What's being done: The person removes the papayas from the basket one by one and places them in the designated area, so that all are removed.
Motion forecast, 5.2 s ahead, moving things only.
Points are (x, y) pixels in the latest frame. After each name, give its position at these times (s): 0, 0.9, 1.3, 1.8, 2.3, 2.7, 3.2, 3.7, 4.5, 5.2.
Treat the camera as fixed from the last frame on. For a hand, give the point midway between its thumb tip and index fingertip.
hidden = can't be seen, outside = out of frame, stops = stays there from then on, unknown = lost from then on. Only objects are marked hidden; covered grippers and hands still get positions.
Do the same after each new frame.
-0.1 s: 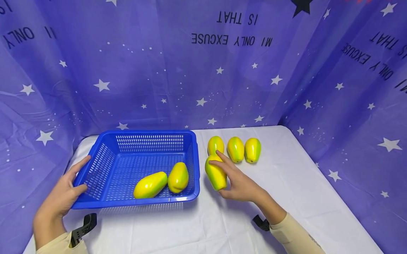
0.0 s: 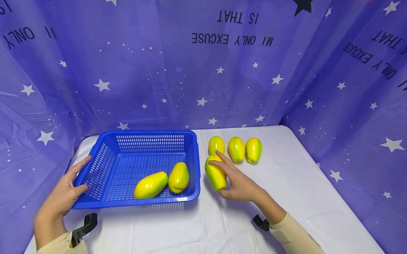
right hand: (215, 178) (218, 177) (220, 178) (222, 179) (221, 179) (220, 180) (224, 176) (225, 164) (176, 156) (138, 188)

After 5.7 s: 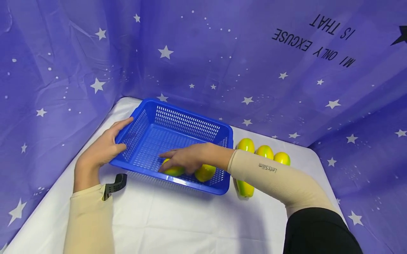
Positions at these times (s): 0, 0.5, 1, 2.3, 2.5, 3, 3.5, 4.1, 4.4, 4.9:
yellow-green papaya: (174, 167) (169, 161) (173, 154) (223, 141) (232, 142) (249, 145) (259, 153) (265, 162) (269, 167) (274, 175)
right hand: (171, 174) (162, 166) (167, 160) (218, 143) (228, 144) (245, 147) (255, 152) (261, 161) (266, 165) (272, 172)

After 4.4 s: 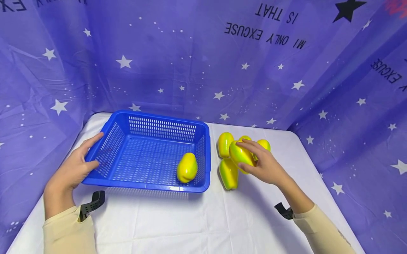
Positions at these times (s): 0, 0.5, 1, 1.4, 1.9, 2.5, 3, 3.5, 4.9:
yellow-green papaya: (242, 157) (249, 163) (253, 169) (253, 174) (253, 175) (251, 176) (248, 181) stops
yellow-green papaya: (187, 167) (187, 167) (187, 167) (187, 167) (187, 167) (187, 167) (187, 167) (187, 167) (160, 162)
right hand: (238, 155) (246, 161) (249, 167) (249, 171) (249, 172) (249, 172) (235, 163) (200, 167) (153, 164)

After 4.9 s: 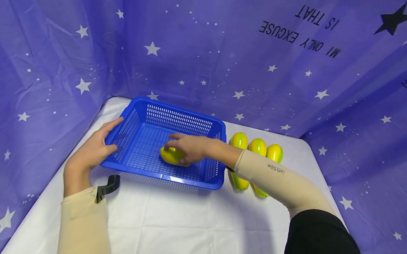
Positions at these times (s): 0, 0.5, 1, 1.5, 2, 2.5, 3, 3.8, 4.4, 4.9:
yellow-green papaya: (174, 155) (162, 152) (162, 154) (163, 155) (165, 153) (174, 151) (191, 149) (213, 149) (235, 152) (259, 162)
right hand: (170, 157) (159, 156) (158, 165) (158, 164) (160, 161) (171, 158) (188, 156) (212, 155) (234, 158) (259, 166)

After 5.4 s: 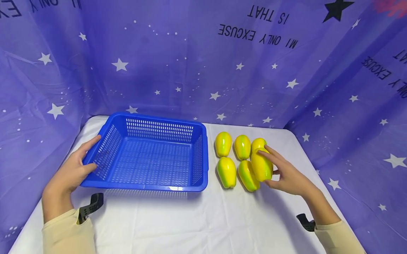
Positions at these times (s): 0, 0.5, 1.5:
yellow-green papaya: (261, 164) (274, 177) (268, 179)
right hand: (262, 169) (271, 178) (269, 172)

